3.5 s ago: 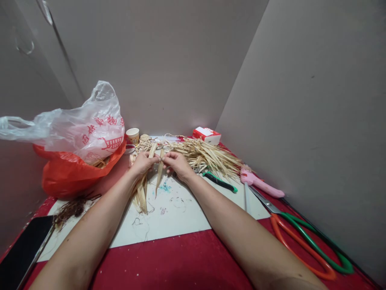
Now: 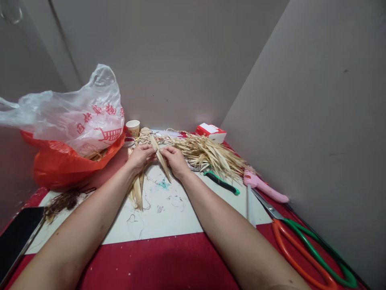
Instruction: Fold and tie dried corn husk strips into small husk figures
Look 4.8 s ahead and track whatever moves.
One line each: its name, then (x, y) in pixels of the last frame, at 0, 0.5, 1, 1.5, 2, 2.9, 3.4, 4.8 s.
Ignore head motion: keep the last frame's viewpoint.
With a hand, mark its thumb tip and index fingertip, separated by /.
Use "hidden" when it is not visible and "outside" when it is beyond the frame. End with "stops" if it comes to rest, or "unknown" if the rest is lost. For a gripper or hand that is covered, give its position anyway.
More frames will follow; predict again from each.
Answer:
pale corn husk leaf: (160, 159) (156, 151) (159, 157) (158, 158) (158, 159) (152, 150) (161, 161) (147, 142)
left hand: (159, 150)/(155, 151) (161, 148)/(156, 149) (160, 153)/(157, 150) (161, 154)/(159, 155) (158, 154)/(160, 155) (153, 143)/(147, 143) (162, 149)/(156, 152) (151, 143)/(147, 144)
right hand: (159, 150)/(161, 154) (159, 151)/(161, 154) (159, 151)/(161, 155) (159, 153)/(160, 158) (160, 154)/(160, 158) (207, 114)/(207, 123) (159, 153)/(164, 156) (197, 130)/(199, 136)

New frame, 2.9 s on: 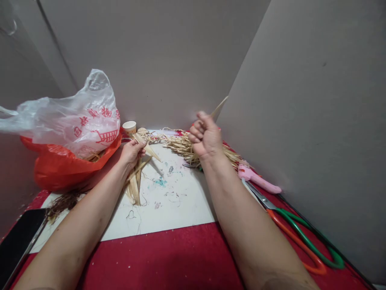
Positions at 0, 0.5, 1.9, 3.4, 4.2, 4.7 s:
pale corn husk leaf: (148, 150) (157, 160) (143, 142) (161, 162) (165, 144) (204, 94)
left hand: (148, 143)/(143, 143) (156, 148)/(151, 151) (146, 143)/(143, 144) (159, 156)/(154, 155) (154, 148)/(150, 147) (146, 144)/(146, 142)
right hand: (196, 113)/(197, 121) (154, 152)/(159, 155) (189, 128)/(192, 134) (156, 153)/(163, 157) (158, 141)/(161, 142) (194, 103)/(197, 101)

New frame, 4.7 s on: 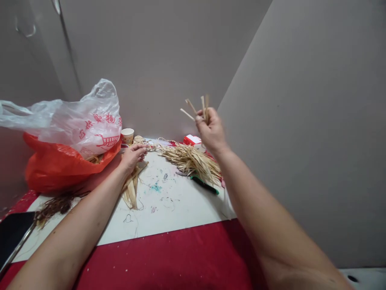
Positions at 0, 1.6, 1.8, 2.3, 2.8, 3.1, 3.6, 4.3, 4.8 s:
slim corn husk leaf: (138, 170) (141, 171) (145, 165) (146, 169) (152, 167) (152, 167) (152, 168) (152, 172) (149, 167)
left hand: (148, 150)/(146, 149) (146, 167)/(143, 167) (148, 163)/(147, 164) (154, 155)/(151, 155) (156, 158)/(150, 159) (155, 158)/(150, 158) (154, 157)/(150, 157) (156, 162)/(153, 161) (156, 161)/(153, 160)
right hand: (194, 120)/(196, 119) (194, 162)/(192, 153) (190, 147)/(193, 148) (147, 161)/(153, 163) (151, 162)/(155, 163) (153, 160)/(154, 162) (152, 161)/(155, 163) (154, 157)/(156, 157) (158, 155)/(158, 157)

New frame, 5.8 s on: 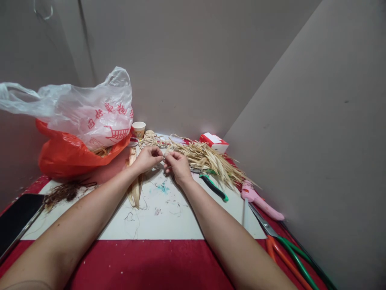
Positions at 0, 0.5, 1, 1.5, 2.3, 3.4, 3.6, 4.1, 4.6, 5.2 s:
slim corn husk leaf: (163, 159) (163, 158) (163, 158) (162, 159) (160, 166) (147, 149) (145, 152) (146, 160) (164, 152) (215, 160)
left hand: (163, 159)/(162, 158) (165, 155)/(161, 155) (164, 157)/(162, 156) (165, 157)/(162, 156) (164, 159)/(162, 154) (152, 141)/(149, 135) (149, 139)/(146, 134) (152, 145)/(148, 140) (163, 152)/(159, 150) (152, 141)/(150, 140)
right hand: (164, 155)/(166, 159) (165, 153)/(167, 156) (165, 154)/(167, 156) (163, 156)/(166, 159) (163, 156)/(166, 159) (187, 151)/(190, 153) (198, 145)/(202, 148) (313, 111)/(322, 111) (162, 152)/(163, 153) (209, 142)/(210, 144)

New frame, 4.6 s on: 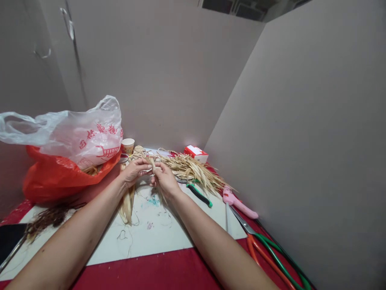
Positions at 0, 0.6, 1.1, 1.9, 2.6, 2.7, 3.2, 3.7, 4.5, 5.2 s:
slim corn husk leaf: (153, 168) (197, 171) hidden hidden hidden hidden hidden hidden hidden hidden
broad tapered corn husk leaf: hidden (125, 196) (125, 196) (125, 196) (134, 191) (135, 191) (138, 194) stops
left hand: (152, 167)/(148, 166) (141, 158)/(140, 157) (127, 150)/(125, 159) (136, 159)/(136, 157) (138, 163)/(139, 161) (138, 162)/(139, 160) (152, 170)/(149, 172) (150, 168)/(146, 168) (152, 166)/(148, 170) unknown
right hand: (152, 168)/(152, 168) (191, 156)/(192, 158) (130, 182)/(136, 185) (145, 179)/(147, 180) (140, 178)/(143, 180) (142, 176)/(145, 177) (153, 162)/(155, 164) (189, 142)/(188, 145) (153, 170)/(150, 158) (74, 184)/(82, 183)

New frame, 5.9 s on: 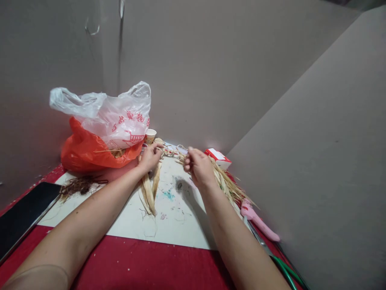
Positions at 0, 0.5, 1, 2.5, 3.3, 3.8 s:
broad tapered corn husk leaf: (156, 179) (161, 178) (163, 175) (171, 177) (166, 175) (168, 174)
left hand: (161, 153)/(163, 150) (157, 151)/(159, 148) (172, 155)/(167, 159) (178, 165)/(172, 166) (170, 163)/(167, 164) (172, 162)/(170, 164)
right hand: (186, 147)/(188, 159) (161, 166)/(164, 168) (168, 158)/(169, 161) (181, 156)/(180, 159) (171, 162)/(172, 165) (171, 163)/(173, 165)

